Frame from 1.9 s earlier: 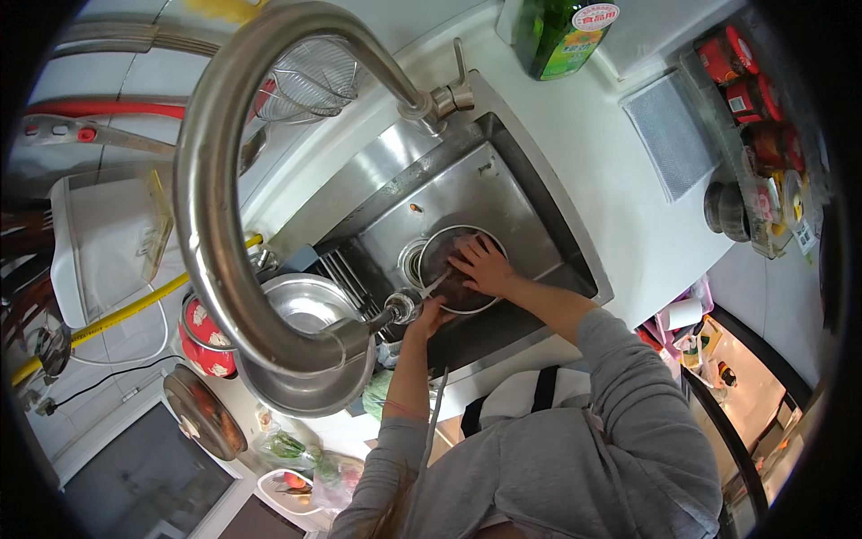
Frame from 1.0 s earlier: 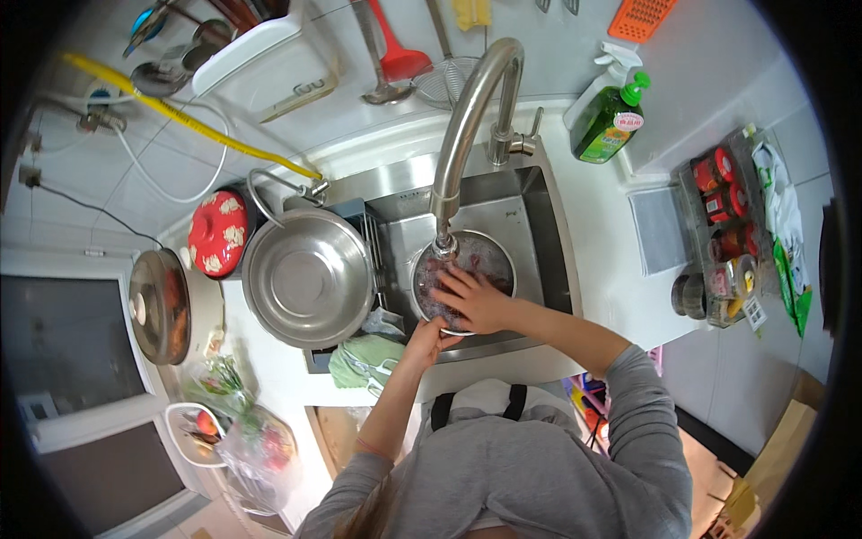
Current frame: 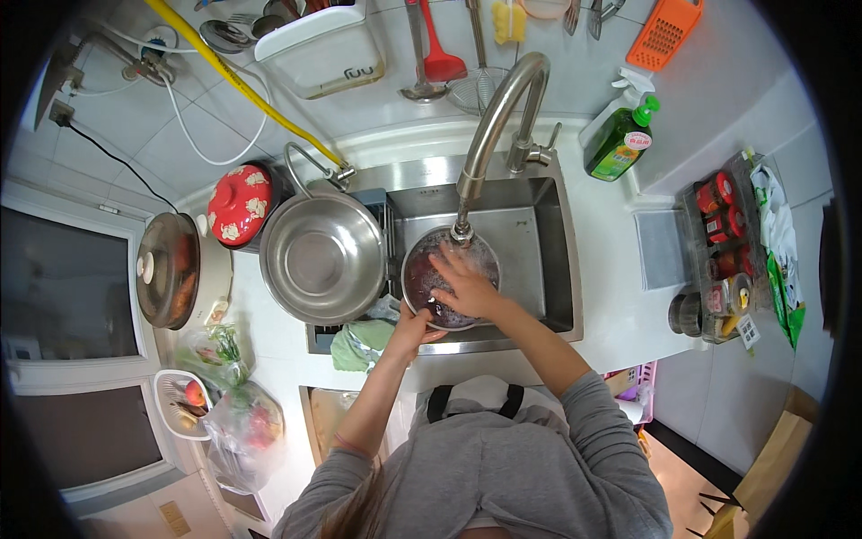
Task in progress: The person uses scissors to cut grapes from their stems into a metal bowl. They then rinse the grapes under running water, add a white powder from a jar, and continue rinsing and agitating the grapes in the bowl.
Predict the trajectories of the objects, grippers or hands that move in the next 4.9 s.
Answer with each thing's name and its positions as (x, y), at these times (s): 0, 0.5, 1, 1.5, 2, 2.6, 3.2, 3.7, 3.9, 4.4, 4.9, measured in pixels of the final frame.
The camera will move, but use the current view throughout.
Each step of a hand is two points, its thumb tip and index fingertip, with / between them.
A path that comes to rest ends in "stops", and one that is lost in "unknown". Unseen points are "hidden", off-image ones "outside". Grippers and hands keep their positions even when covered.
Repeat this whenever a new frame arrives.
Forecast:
small metal bowl of grapes: (450, 279) (426, 273) (414, 266) (413, 259) (414, 262) (447, 267) (458, 268) (463, 275) (471, 281) (472, 285) (473, 278)
left hand: (428, 314)/(419, 293) (397, 307)/(381, 279) (378, 296)/(350, 266) (382, 292)/(351, 258) (393, 297)/(359, 265) (430, 302)/(432, 293) (448, 305)/(447, 293) (447, 307)/(443, 292) (456, 308)/(452, 296) (440, 296)/(429, 289) (461, 276)/(450, 263)
right hand: (437, 295)/(433, 260) (401, 288)/(401, 252) (384, 276)/(393, 236) (381, 267)/(397, 229) (385, 270)/(398, 237) (462, 236)/(457, 230) (471, 259)/(460, 255) (499, 267)/(494, 264) (510, 273)/(508, 274) (505, 286)/(504, 284) (471, 273)/(491, 271)

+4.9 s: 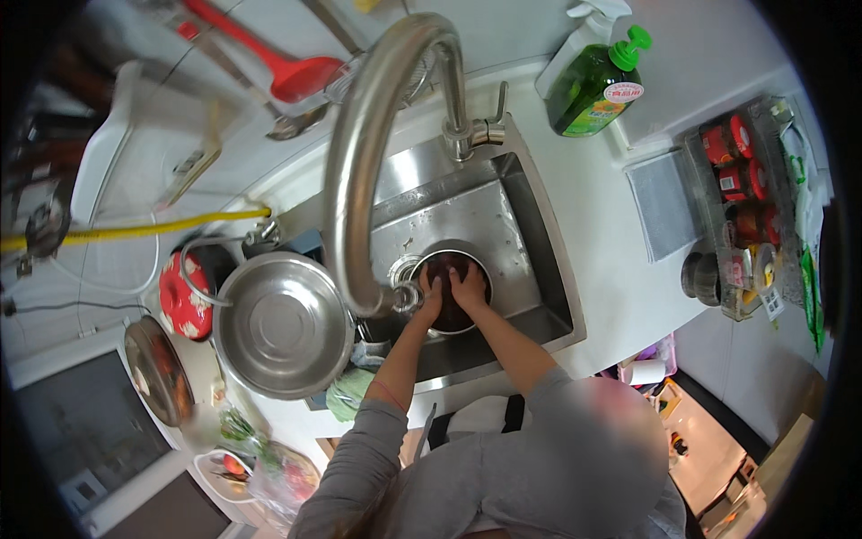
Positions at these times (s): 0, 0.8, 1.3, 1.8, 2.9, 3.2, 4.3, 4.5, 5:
left hand: (439, 277)/(423, 264) (437, 300)/(432, 269) (434, 274)/(429, 260) (442, 298)/(441, 273) (434, 300)/(440, 272) (434, 293)/(426, 267) (429, 303)/(426, 269) (445, 301)/(437, 264) (431, 302)/(435, 277)
right hand: (449, 271)/(472, 258) (455, 295)/(451, 275) (441, 279)/(446, 265) (452, 294)/(443, 279) (452, 297)/(444, 283) (451, 283)/(450, 263) (457, 293)/(448, 261) (439, 291)/(437, 264) (448, 299)/(439, 283)

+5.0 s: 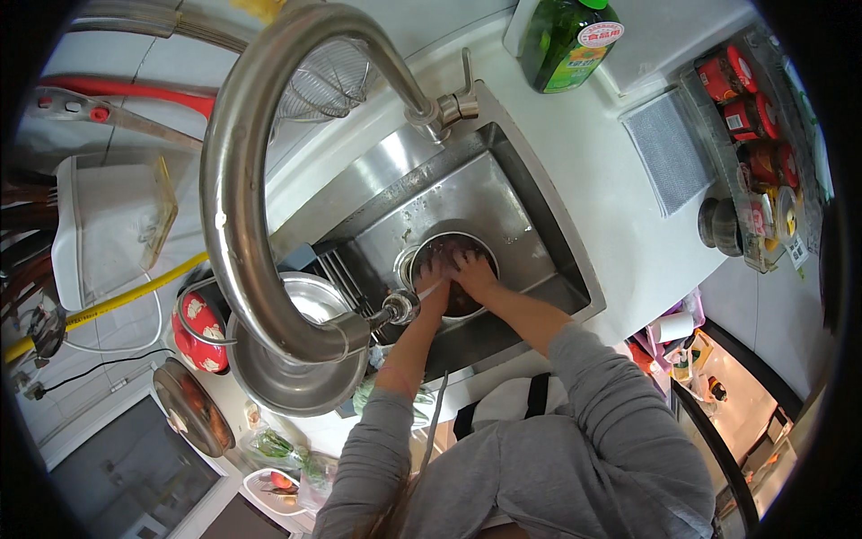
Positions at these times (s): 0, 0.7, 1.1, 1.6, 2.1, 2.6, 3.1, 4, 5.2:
small metal bowl of grapes: (453, 275) (453, 273) (457, 271) (444, 292) (429, 314) (408, 327) (384, 349) (347, 385) (414, 308)
left hand: (444, 287)/(442, 262) (441, 303)/(439, 293) (452, 305)/(456, 299) (443, 326)/(447, 314) (437, 340)/(433, 323) (417, 353)/(412, 334) (392, 364)/(377, 351) (355, 389)/(321, 378) (414, 331)/(405, 318)
right hand: (459, 281)/(448, 266) (441, 282)/(434, 254) (471, 294)/(459, 268) (440, 320)/(418, 305) (427, 319)/(413, 282) (404, 334)/(385, 296) (380, 339)/(356, 305) (344, 355)/(331, 312) (406, 285)/(400, 275)

